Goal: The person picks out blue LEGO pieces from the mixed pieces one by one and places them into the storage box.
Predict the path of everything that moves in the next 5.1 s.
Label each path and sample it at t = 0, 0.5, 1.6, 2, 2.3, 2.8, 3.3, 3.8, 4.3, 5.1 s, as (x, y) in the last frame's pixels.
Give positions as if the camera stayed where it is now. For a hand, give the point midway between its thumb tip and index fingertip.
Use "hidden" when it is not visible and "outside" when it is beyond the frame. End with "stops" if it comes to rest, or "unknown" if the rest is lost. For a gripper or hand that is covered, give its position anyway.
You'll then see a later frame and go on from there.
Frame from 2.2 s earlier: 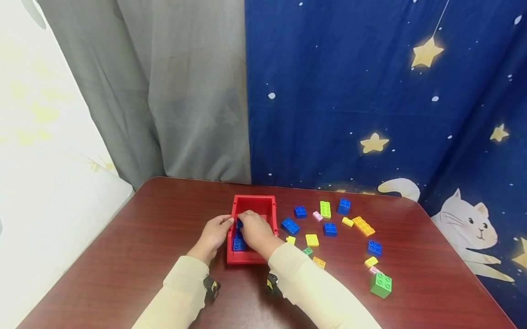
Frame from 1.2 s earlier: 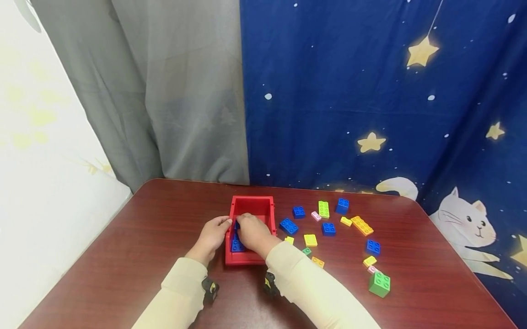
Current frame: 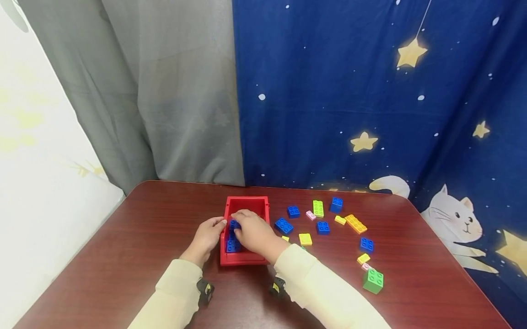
right hand: (227, 225) (235, 217) (291, 211) (313, 214) (325, 216) (342, 222) (351, 230) (357, 238) (358, 242) (361, 245)

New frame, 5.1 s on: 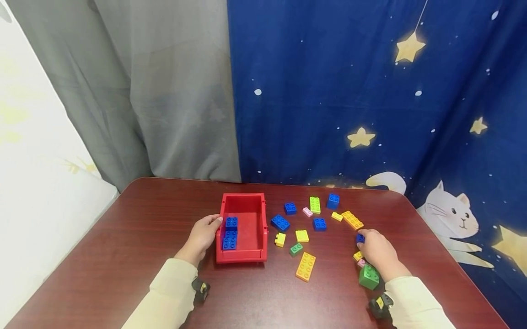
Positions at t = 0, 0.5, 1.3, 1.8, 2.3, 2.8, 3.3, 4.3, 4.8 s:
blue square LEGO brick: (361, 239) (363, 238) (345, 219) (318, 213) (291, 210) (262, 207) (246, 206) (234, 206) (232, 208)
right hand: (357, 241) (358, 239) (339, 220) (313, 213) (284, 210) (255, 207) (238, 206) (226, 207) (225, 208)

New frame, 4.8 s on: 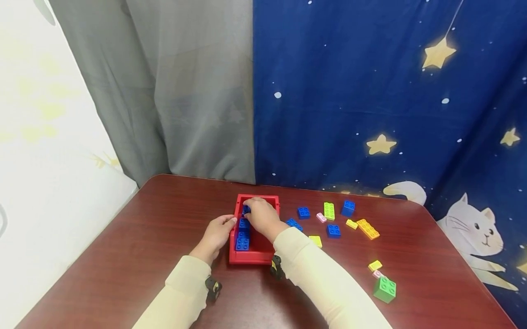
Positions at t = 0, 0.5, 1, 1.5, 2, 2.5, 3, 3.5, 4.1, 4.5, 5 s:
right hand: (239, 210) (238, 211) (236, 212) (236, 213) (236, 213) (237, 215) (237, 219) (236, 217) (240, 211) (252, 205) (268, 204)

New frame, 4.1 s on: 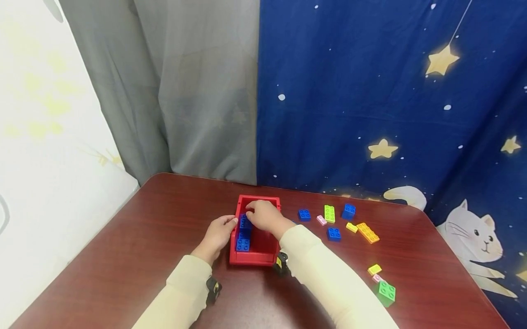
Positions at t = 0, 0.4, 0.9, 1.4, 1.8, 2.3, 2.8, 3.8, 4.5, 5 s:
long blue LEGO brick: (295, 227) (295, 227) (295, 227) (295, 227) (295, 227) (295, 227) (295, 228) (293, 227) (296, 220) (290, 213)
right hand: (241, 211) (253, 205) (269, 205) (283, 208) (288, 217) (289, 223) (289, 227) (287, 229) (290, 222) (283, 214)

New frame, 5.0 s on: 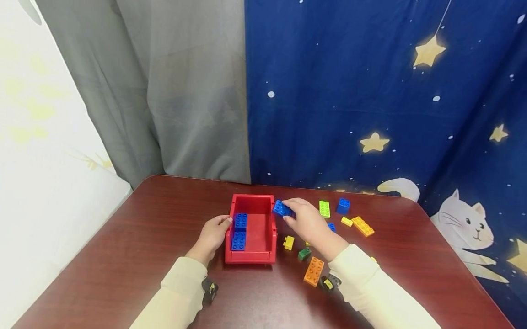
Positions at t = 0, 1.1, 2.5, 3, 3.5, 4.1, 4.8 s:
long blue LEGO brick: (283, 210) (253, 240) (253, 244) (251, 245) stops
right hand: (277, 211) (248, 242) (245, 248) (246, 249) (246, 248) (245, 253) (244, 255)

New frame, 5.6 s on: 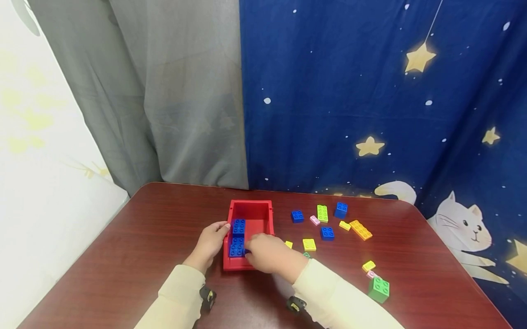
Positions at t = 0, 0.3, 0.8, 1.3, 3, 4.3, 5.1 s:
right hand: (240, 258) (241, 248) (259, 233) (279, 228) (320, 226) (320, 233) (319, 234)

